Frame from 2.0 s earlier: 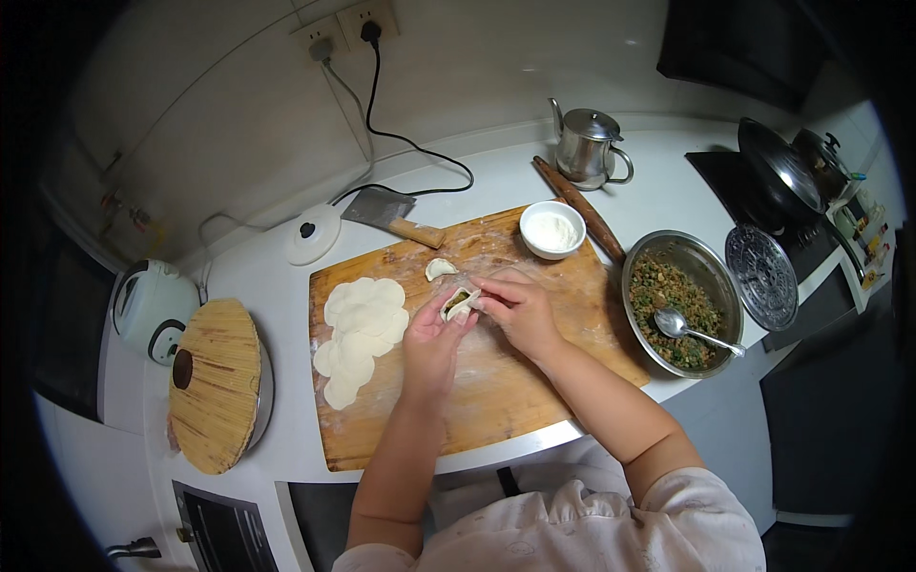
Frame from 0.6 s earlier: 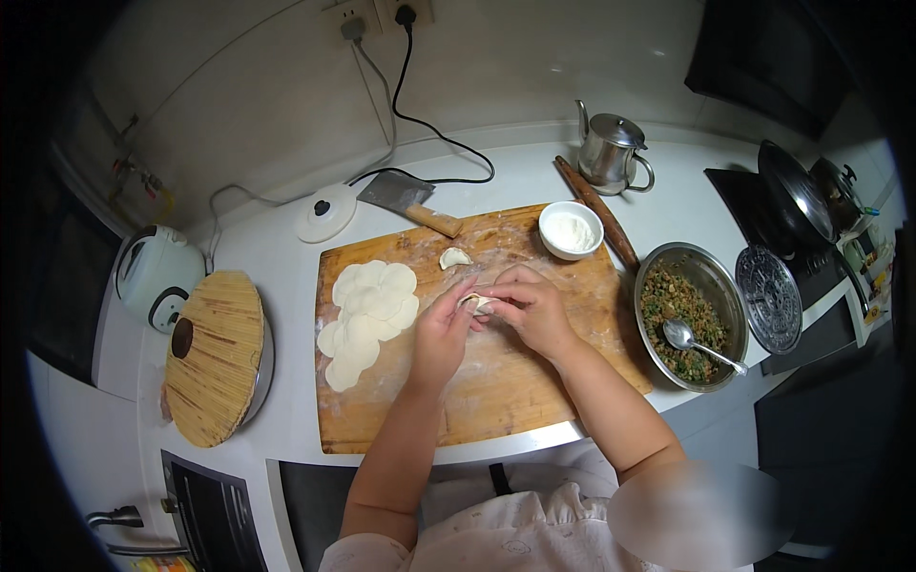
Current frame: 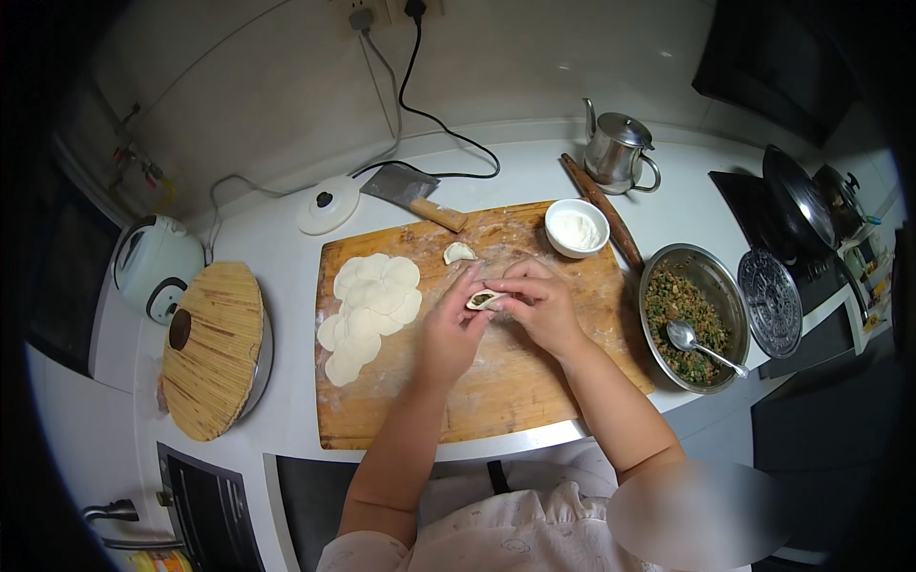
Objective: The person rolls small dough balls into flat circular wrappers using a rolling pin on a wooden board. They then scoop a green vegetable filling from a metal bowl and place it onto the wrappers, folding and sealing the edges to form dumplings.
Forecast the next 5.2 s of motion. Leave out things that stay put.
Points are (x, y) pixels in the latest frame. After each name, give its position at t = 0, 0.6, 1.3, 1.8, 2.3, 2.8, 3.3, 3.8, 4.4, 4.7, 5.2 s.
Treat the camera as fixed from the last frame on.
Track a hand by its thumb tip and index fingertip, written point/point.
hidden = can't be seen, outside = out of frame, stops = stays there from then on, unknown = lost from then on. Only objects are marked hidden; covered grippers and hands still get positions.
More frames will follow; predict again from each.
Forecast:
hand-folded dumpling: (484, 299) (490, 299) (497, 308) (497, 321) (487, 308) (485, 305) (482, 300) (478, 296) (471, 292) (482, 303) (487, 295)
left hand: (489, 313)/(474, 265) (500, 312)/(498, 284) (499, 310)/(503, 289) (500, 317)/(507, 300) (488, 305)/(491, 280) (484, 301)/(487, 282) (486, 301)/(489, 282) (483, 298)/(485, 277) (476, 296)/(457, 255) (489, 313)/(476, 262) (491, 307)/(475, 262)
right hand: (494, 302)/(492, 290) (497, 299)/(494, 288) (500, 293)/(495, 285) (495, 299)/(494, 294) (496, 295)/(499, 302) (492, 299)/(498, 303) (494, 297)/(503, 302) (492, 300)/(501, 301) (496, 301)/(504, 298) (492, 303)/(487, 287) (504, 287)/(499, 256)

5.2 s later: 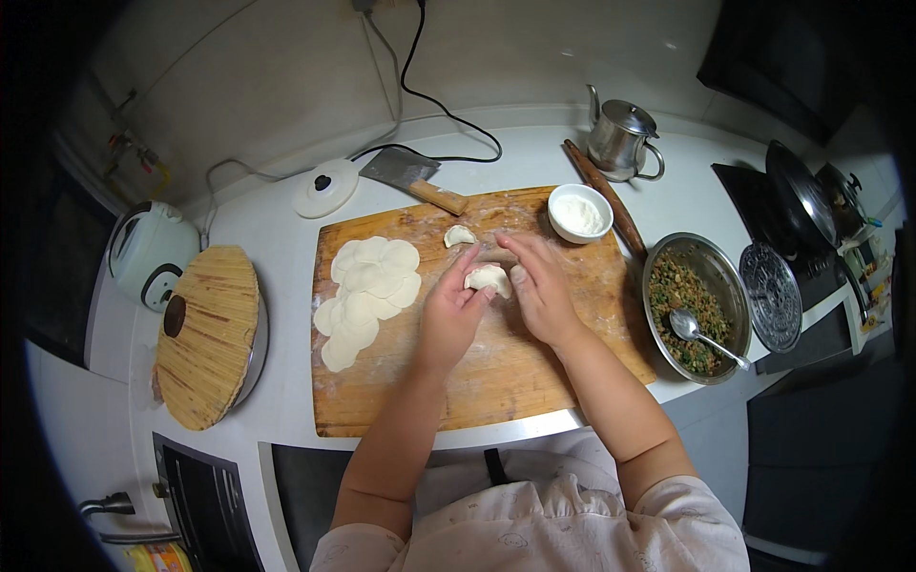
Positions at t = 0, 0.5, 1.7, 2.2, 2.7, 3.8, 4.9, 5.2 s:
hand-folded dumpling: (488, 279) (479, 280) (500, 229) stops
round dough wrapper: hidden hidden hidden hidden (375, 270) (468, 315) (586, 279) (593, 275)
metal spoon: (703, 337) (703, 337) (703, 337) (703, 337) (703, 337) (703, 337) (695, 325) (714, 291)
left hand: (491, 291)/(476, 246) (465, 274)/(485, 261) (349, 279)/(346, 254) (329, 336)/(339, 319) (334, 348)/(343, 328) (442, 303)/(466, 279) (578, 253)/(591, 249) (589, 270)/(591, 250)
right hand: (506, 270)/(501, 239) (485, 285)/(478, 265) (505, 237)/(503, 221) (434, 247)/(430, 241) (401, 254)/(392, 253) (525, 331)/(514, 310) (730, 319)/(733, 315) (737, 288)/(732, 292)

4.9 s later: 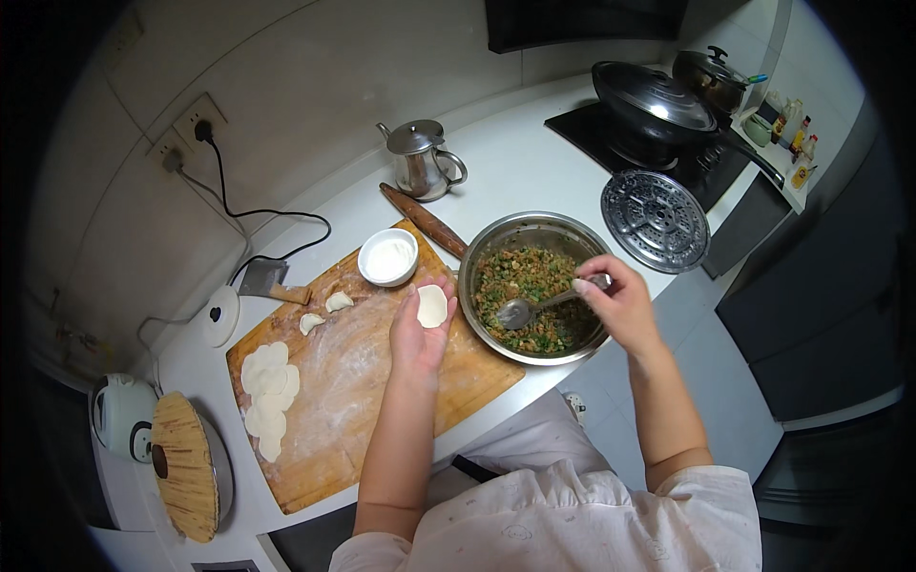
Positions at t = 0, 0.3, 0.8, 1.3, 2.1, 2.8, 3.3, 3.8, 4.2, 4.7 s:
round dough wrapper: (431, 306) (434, 300) (438, 299) (439, 299) (428, 291) (435, 292) (433, 312) (483, 294) (504, 282) (501, 281)
metal spoon: (544, 303) (549, 262) (516, 255) (506, 288) (533, 280) (540, 299) (537, 285) (570, 264) (569, 269) (523, 300)
left hand: (410, 289)/(426, 277) (425, 299)/(426, 278) (429, 300)/(433, 279) (430, 297)/(433, 277) (416, 290)/(421, 269) (422, 290)/(429, 270) (411, 304)/(422, 286) (470, 287)/(481, 271) (476, 260)/(499, 250) (466, 254)/(508, 246)
right hand: (574, 282)/(579, 275) (567, 249)/(566, 254) (518, 252)/(518, 247) (514, 289)/(513, 285) (567, 259)/(548, 267) (562, 285)/(545, 293) (567, 267)/(547, 276) (608, 252)/(587, 255) (594, 272)/(576, 268) (549, 355)/(535, 330)

